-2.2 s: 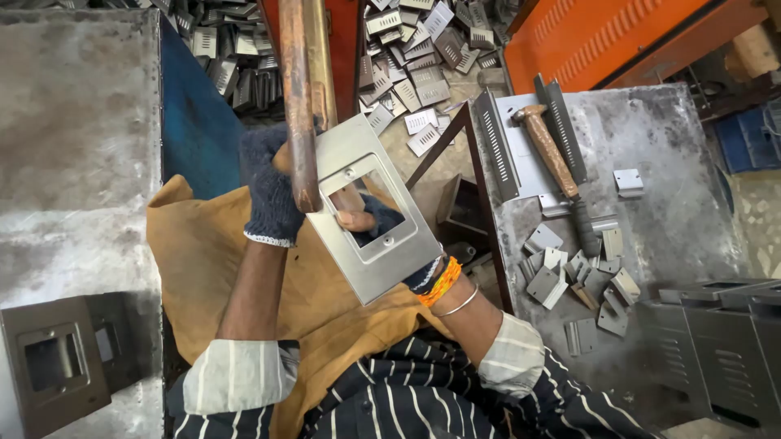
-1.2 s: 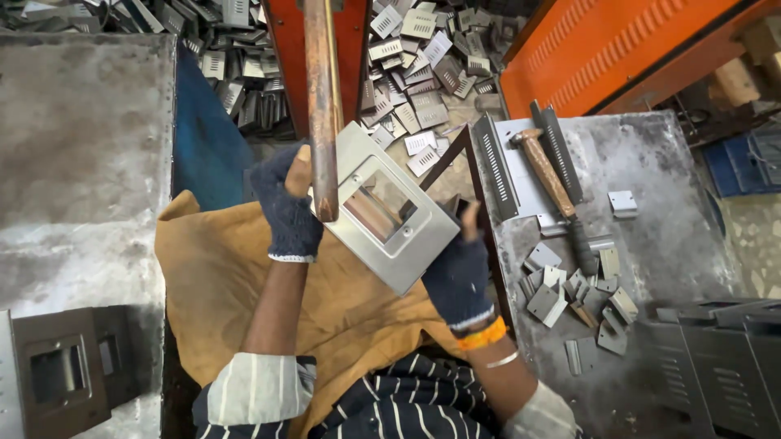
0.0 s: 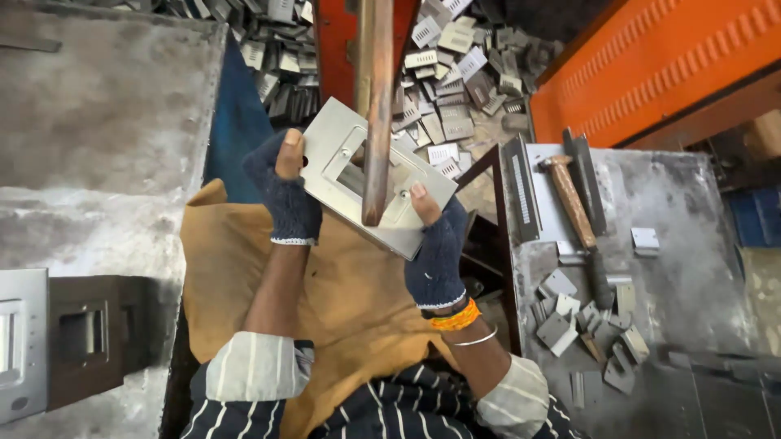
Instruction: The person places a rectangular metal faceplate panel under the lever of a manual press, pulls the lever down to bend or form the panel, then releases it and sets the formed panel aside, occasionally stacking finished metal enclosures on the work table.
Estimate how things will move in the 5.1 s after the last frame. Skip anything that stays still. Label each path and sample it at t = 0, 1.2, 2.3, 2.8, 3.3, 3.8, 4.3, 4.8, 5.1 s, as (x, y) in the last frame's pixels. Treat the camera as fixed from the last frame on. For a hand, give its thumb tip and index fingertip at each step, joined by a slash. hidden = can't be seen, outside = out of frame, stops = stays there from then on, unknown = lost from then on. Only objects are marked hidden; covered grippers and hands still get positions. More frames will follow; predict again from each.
steel enclosure panel with window: (376, 178) (387, 355) outside outside outside outside hidden hidden hidden
small steel bracket: (388, 180) (396, 311) outside hidden hidden hidden hidden hidden hidden
left hand: (293, 132)/(294, 163) (296, 247)/(336, 258) (66, 288)/(66, 311) (108, 266)/(84, 265) (153, 260)/(120, 236) (143, 262)/(67, 267) (448, 292)/(440, 271) (530, 328)/(524, 310) (534, 324)/(529, 308)
right hand: (421, 195)/(407, 191) (472, 291)/(446, 288) (314, 316)/(314, 296) (314, 319)/(315, 300) (323, 319)/(323, 303) (331, 317)/(332, 304) (440, 290)/(434, 285) (636, 407)/(644, 412) outside

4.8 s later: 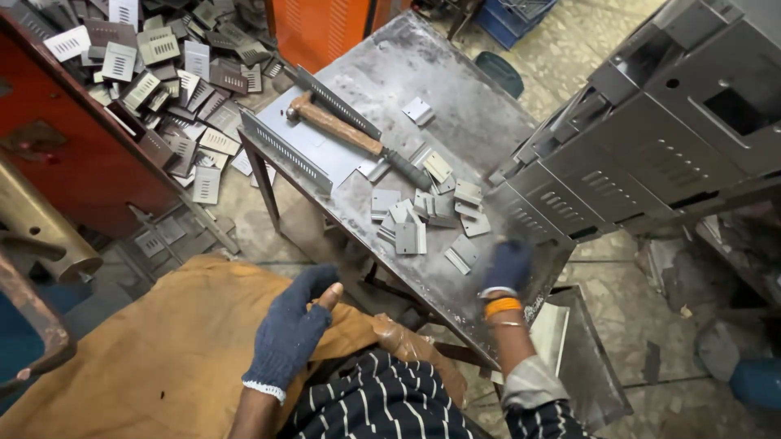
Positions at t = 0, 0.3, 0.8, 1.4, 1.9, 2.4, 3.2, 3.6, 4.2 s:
tall stack of steel enclosure panels: (641, 165) (641, 165) (630, 170) (621, 155) (597, 128) (556, 96) (492, 66) (498, 50) (498, 50)
steel enclosure panel with window: hidden hidden hidden outside outside (727, 3) outside outside outside
steel enclosure panel with window: (730, 107) (730, 107) (715, 115) (702, 95) (664, 60) (622, 15) outside outside outside
left hand: (339, 289)/(333, 273) (343, 281)/(338, 267) (347, 286)/(341, 274) (454, 220)/(444, 194) (523, 159)/(503, 117) (479, 142)/(467, 101) (434, 168)/(416, 132) (391, 185)/(383, 154) (426, 164)/(430, 147)
right hand: (501, 240)/(507, 238) (574, 240)/(567, 245) (569, 220)/(576, 211) (551, 210)/(578, 203) (525, 197)/(534, 187) (505, 161)/(500, 160) (468, 155)/(468, 151) (614, 72)/(621, 67) outside

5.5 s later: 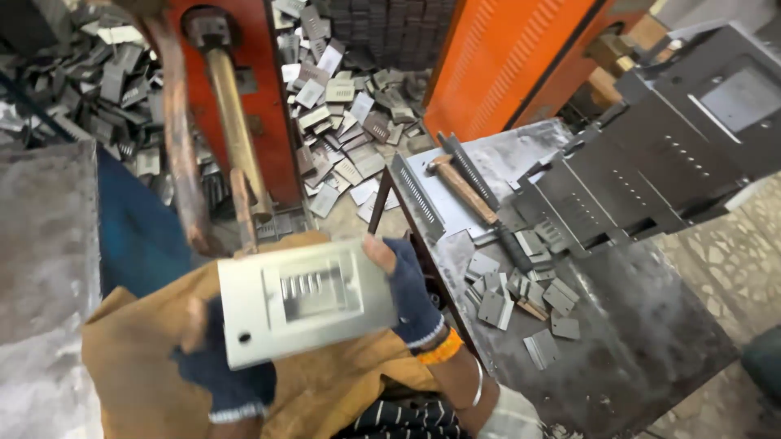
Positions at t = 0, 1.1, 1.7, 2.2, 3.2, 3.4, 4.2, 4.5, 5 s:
steel enclosure panel with window: (311, 299) (295, 317) (291, 318) (296, 320) (272, 276) (277, 273) (284, 276) stops
small steel bracket: hidden (481, 231) (460, 234) (325, 259) (266, 271) stops
left hand: (245, 401)/(272, 368) (220, 286)/(219, 308) (217, 283)/(216, 307) (226, 280)/(240, 265) (199, 216)/(223, 207) (208, 209)/(230, 214) (230, 214)/(237, 218) (221, 216)/(231, 217) (223, 219)/(224, 228)
right hand: (371, 244)/(362, 268) (461, 251)/(472, 246) (462, 232)/(473, 225) (340, 261)/(342, 261) (268, 267)/(260, 255) (267, 267)/(257, 248) (258, 279)/(248, 271) (255, 281)/(245, 278) (256, 285)/(245, 277)

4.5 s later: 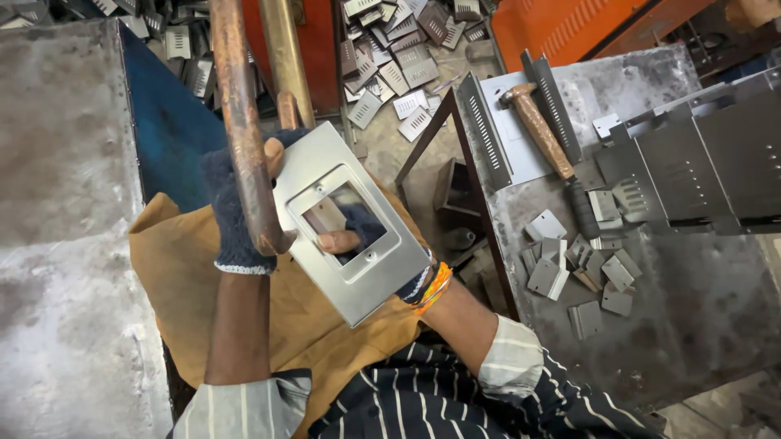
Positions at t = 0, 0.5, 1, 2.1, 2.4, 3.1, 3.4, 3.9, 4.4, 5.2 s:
steel enclosure panel with window: (344, 224) (343, 227) (343, 228) (321, 192) (271, 183) (276, 171) (282, 169) (302, 210) (286, 376) (60, 399)
small steel bracket: (326, 218) (325, 221) (327, 222) (322, 196) (267, 180) (272, 172) (317, 174) (332, 207) (311, 350) hidden
left hand: (279, 151)/(289, 152) (280, 153)/(280, 164) (267, 156)/(272, 178) (222, 155)/(241, 151) (164, 156)/(197, 171) (175, 149)/(198, 178) (188, 145)/(210, 174) (219, 174)/(234, 149) (211, 301)/(256, 311) unknown
right hand: (320, 239)/(304, 228) (320, 242)/(303, 225) (321, 244)/(308, 221) (423, 196)/(395, 176) (344, 191)/(338, 170) (346, 184)/(344, 163) (354, 177)/(349, 149) (377, 204)/(370, 170) (361, 314)/(364, 284) (382, 281)/(384, 248)

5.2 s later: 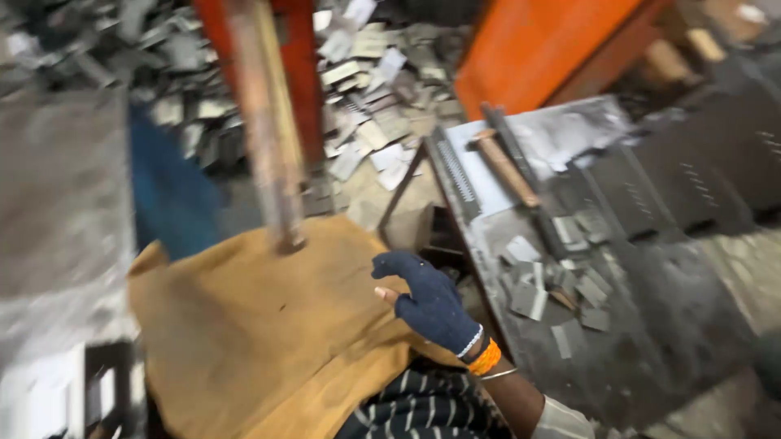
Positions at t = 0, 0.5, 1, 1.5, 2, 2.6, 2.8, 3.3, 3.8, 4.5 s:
steel enclosure panel with window: hidden outside outside (579, 250) (373, 283) (301, 287) (312, 284) (332, 277) (345, 277) (330, 263)
small steel bracket: (522, 250) (522, 250) (522, 250) (522, 250) (522, 250) (521, 239) (521, 234) (520, 221) (349, 265) (327, 263)
right hand: (380, 290)/(381, 260) (770, 158)/outside outside (610, 231)/(634, 209) (389, 260)/(392, 236) (521, 237)/(526, 224) (527, 249)/(535, 238) (526, 206)/(521, 208) (349, 264)/(342, 244) (337, 255)/(323, 224)

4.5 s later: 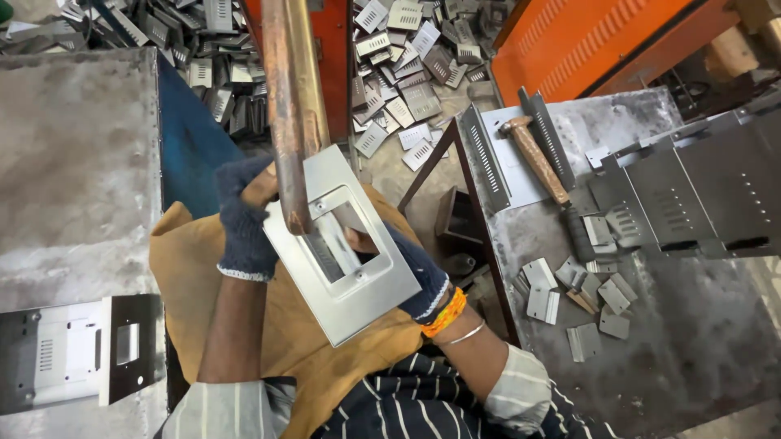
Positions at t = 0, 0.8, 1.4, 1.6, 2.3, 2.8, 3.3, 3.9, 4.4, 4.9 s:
steel enclosure panel with window: (342, 244) (355, 234) (358, 236) (359, 235) (365, 234) (360, 226) (364, 227) (364, 221) (346, 203) (320, 183)
small steel bracket: (338, 244) (340, 227) (341, 229) (340, 228) (347, 228) (343, 220) (348, 224) (350, 221) hidden hidden
left hand: (280, 165)/(282, 193) (292, 165)/(299, 172) (292, 175)/(284, 169) (291, 173)/(285, 169) (305, 180)/(292, 174) (297, 169)/(297, 164) (305, 162)/(298, 175) (305, 161)/(295, 179) (263, 152)/(277, 161) (227, 138)/(238, 171)
right hand: (349, 237)/(338, 202) (344, 252)/(329, 230) (344, 258)/(328, 233) (338, 249)/(323, 227) (344, 246)/(329, 233) (342, 239)/(325, 218) (353, 252)/(339, 226) (362, 241)/(343, 225) (408, 213)/(357, 196) (356, 199)/(349, 187)

